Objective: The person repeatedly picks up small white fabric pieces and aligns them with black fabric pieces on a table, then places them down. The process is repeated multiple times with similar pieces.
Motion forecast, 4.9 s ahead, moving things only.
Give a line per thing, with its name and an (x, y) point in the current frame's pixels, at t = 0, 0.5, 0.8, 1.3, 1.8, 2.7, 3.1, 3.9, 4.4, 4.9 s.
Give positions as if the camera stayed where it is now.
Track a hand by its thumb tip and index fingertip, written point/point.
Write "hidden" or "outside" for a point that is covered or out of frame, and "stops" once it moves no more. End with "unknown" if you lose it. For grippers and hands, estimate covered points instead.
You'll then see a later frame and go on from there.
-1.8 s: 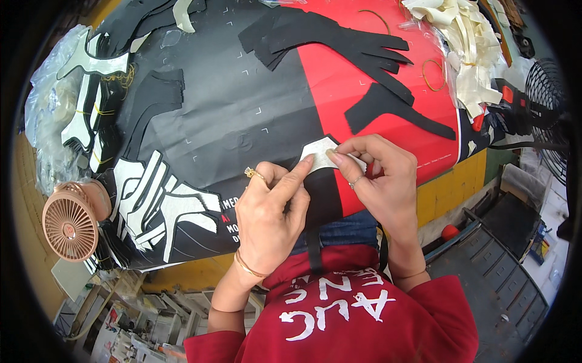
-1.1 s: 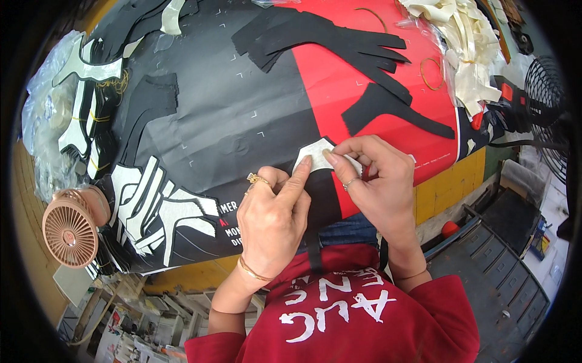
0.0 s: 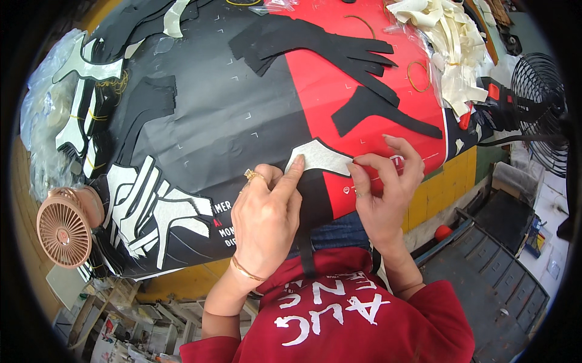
white Y-shaped fabric piece: (316, 155) (312, 152) (314, 152) (315, 150) (348, 138) (350, 138) (350, 138) (344, 136) (303, 180) (168, 208)
black Y-shaped fabric piece: (316, 140) (318, 135) (321, 134) (321, 133) (349, 123) (351, 123) (352, 123) (346, 120) (309, 166) (166, 195)
left hand: (291, 191)/(299, 160) (260, 205)/(258, 198) (257, 205)/(256, 216) (259, 198)/(253, 213) (253, 210)/(250, 217) (256, 210)/(253, 222) (255, 208)/(250, 217) (227, 223)/(224, 219) (274, 214)/(268, 200) (147, 234)/(126, 224)
right hand: (347, 166)/(363, 156) (300, 204)/(293, 168) (296, 206)/(291, 169) (289, 213)/(286, 170) (297, 216)/(290, 176) (298, 214)/(291, 175) (299, 213)/(290, 176) (297, 210)/(286, 175) (324, 204)/(313, 191) (243, 132)/(244, 107)

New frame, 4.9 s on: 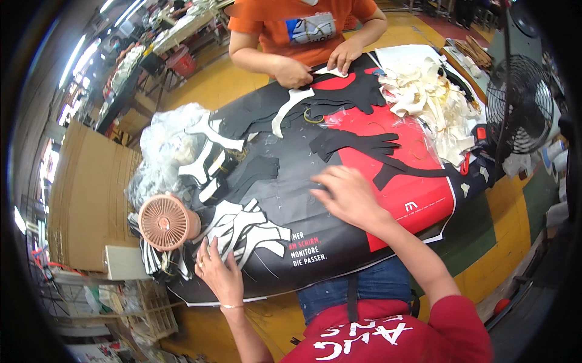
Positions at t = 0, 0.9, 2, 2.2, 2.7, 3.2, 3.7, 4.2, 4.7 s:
black Y-shaped fabric piece: hidden (325, 192) (357, 200) stops
white Y-shaped fabric piece: hidden hidden hidden hidden hidden (446, 154) (451, 158) (481, 211) (378, 211)
white Y-shaped fabric piece: hidden hidden hidden hidden hidden hidden hidden (480, 211) (380, 210)
left hand: (231, 254)/(219, 240) (302, 253)/(297, 243) (358, 243)/(340, 216) (356, 243)/(339, 217) (433, 187)/(442, 163) (424, 135)/(441, 123) (432, 150)/(444, 148) (441, 157)/(457, 145) (362, 210)/(388, 233)
right hand: (315, 192)/(317, 180) (333, 197)/(337, 182) (442, 103)/(434, 104) (434, 108)/(431, 100) (452, 170)/(460, 158) (451, 165)/(457, 159) (454, 171)/(460, 166) (500, 217)/(488, 217) (415, 200)/(413, 200)

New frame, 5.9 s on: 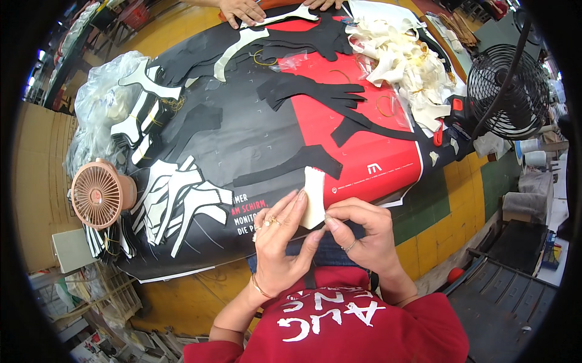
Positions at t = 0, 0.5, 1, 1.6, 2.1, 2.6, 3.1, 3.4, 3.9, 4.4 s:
white Y-shaped fabric piece: (312, 211) (318, 215) (399, 202) (335, 198) (331, 200) (308, 193) (287, 190) (294, 191) (290, 192) (295, 198)
white Y-shaped fabric piece: (310, 209) (289, 211) (158, 185) (242, 132) stops
left hand: (315, 228)/(305, 195) (266, 209)/(276, 205) (150, 193)/(150, 182) (329, 210)/(333, 194) (322, 211)/(326, 194) (293, 187)/(290, 176) (305, 214)/(305, 207) (301, 214)/(303, 208) (305, 215)/(306, 207) (306, 218)/(307, 211)
right hand: (329, 222)/(328, 215) (339, 222)/(334, 220) (415, 202)/(405, 203) (341, 202)/(335, 200) (334, 209)/(331, 203) (331, 202)/(324, 192) (314, 234)/(306, 191) (316, 230)/(309, 192) (323, 214)/(322, 203) (322, 215)/(323, 205)

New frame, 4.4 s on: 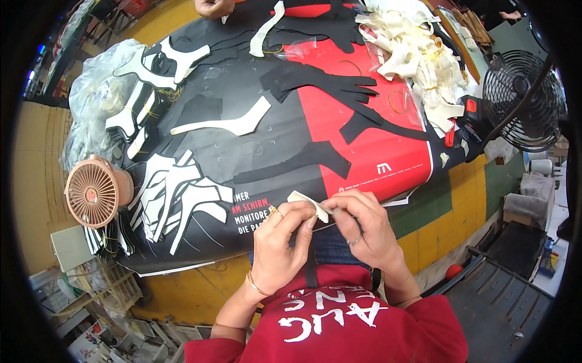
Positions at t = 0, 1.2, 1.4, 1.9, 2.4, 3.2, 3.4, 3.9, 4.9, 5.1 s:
white Y-shaped fabric piece: (300, 199) (323, 202) (317, 197) (321, 159) (321, 159) (323, 163) (324, 162) (324, 161) (315, 158) (313, 157)
left hand: (311, 219)/(312, 212) (314, 216)/(323, 196) (306, 201)/(310, 198) (303, 170)/(308, 158) (301, 174)/(309, 160) (303, 185)/(312, 161) (303, 184)/(313, 161) (305, 181)/(313, 160) (279, 180)/(278, 166) (280, 179)/(278, 163)
right hand: (328, 217)/(329, 206) (372, 201)/(362, 194) (352, 204)/(364, 162) (335, 161)/(350, 143) (334, 163)/(351, 145) (344, 174)/(359, 149) (346, 171)/(358, 148) (322, 193)/(333, 160) (302, 207)/(306, 164) (294, 211)/(303, 164)

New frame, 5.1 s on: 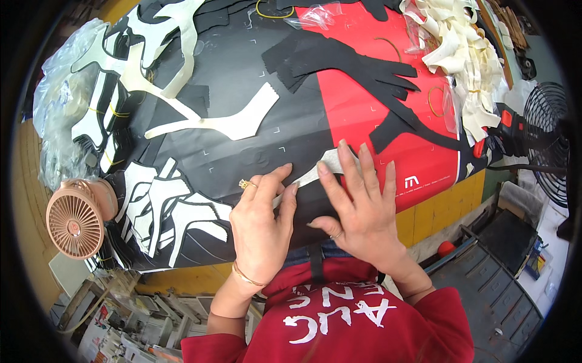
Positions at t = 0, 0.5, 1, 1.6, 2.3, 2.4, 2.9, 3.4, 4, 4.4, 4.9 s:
black Y-shaped fabric piece: (330, 150) (371, 148) (371, 149) (373, 149) (374, 147) (371, 147) (310, 209) hidden hidden hidden hidden
white Y-shaped fabric piece: (331, 162) (374, 161) (374, 161) (374, 161) (376, 159) (374, 159) (311, 208) hidden hidden hidden hidden
white Y-shaped fabric piece: (133, 79) (133, 79) (133, 79) (133, 79) (133, 79) (133, 79) (133, 79) (133, 79) (162, 82) (280, 59) (318, 117)
black Y-shaped fabric piece: hidden hidden hidden hidden hidden hidden hidden hidden (241, 85) (353, 78) (334, 181)
black Y-shaped fabric piece: hidden hidden hidden hidden hidden hidden hidden hidden (240, 79) (350, 73) (330, 178)
left hand: (290, 188)/(287, 168) (276, 204)/(272, 193) (268, 194)/(263, 196) (274, 193)/(264, 194) (261, 215)/(265, 184) (268, 217)/(266, 186) (270, 222)/(265, 219) (175, 163)/(171, 140) (205, 145)/(201, 114) (202, 141)/(183, 110) (325, 112)/(292, 83)
right hand: (307, 226)/(317, 168) (324, 224)/(335, 171) (324, 225)/(324, 181) (326, 226)/(326, 183) (326, 223)/(327, 179) (323, 223)/(323, 178) (399, 168)/(406, 150) (217, 95)/(225, 75) (248, 76)/(261, 54) (378, 60)/(357, 56) (355, 191)/(355, 170)

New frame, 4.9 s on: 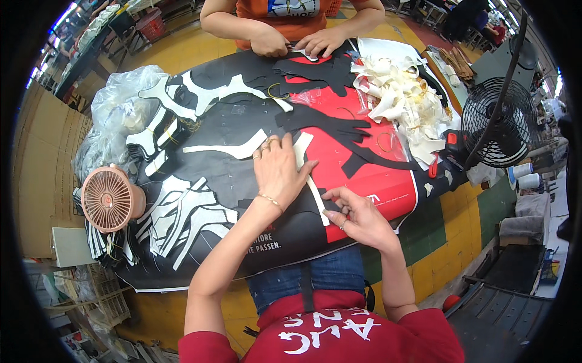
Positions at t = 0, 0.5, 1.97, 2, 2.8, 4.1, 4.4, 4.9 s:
white Y-shaped fabric piece: (301, 156) (264, 149) (282, 218) (282, 217) (279, 216) (280, 219) (280, 221) (301, 205)
black Y-shaped fabric piece: (315, 201) (321, 193) (316, 182) stops
black Y-shaped fabric piece: (311, 198) (328, 178) (308, 150) stops
pale backing paper strip: hidden hidden hidden hidden hidden (301, 238) (303, 240) (100, 181)
left hand: (308, 158)/(287, 140) (262, 157)/(262, 131) (282, 217)/(283, 188) (283, 216)/(282, 188) (295, 238)/(291, 229) unknown
right hand: (331, 211)/(331, 198) (338, 197)/(343, 191) (317, 191)/(321, 164) (317, 190)/(321, 162) (303, 237)/(303, 222) (309, 241)/(307, 232) (312, 238)/(311, 234) (334, 221)/(333, 222)

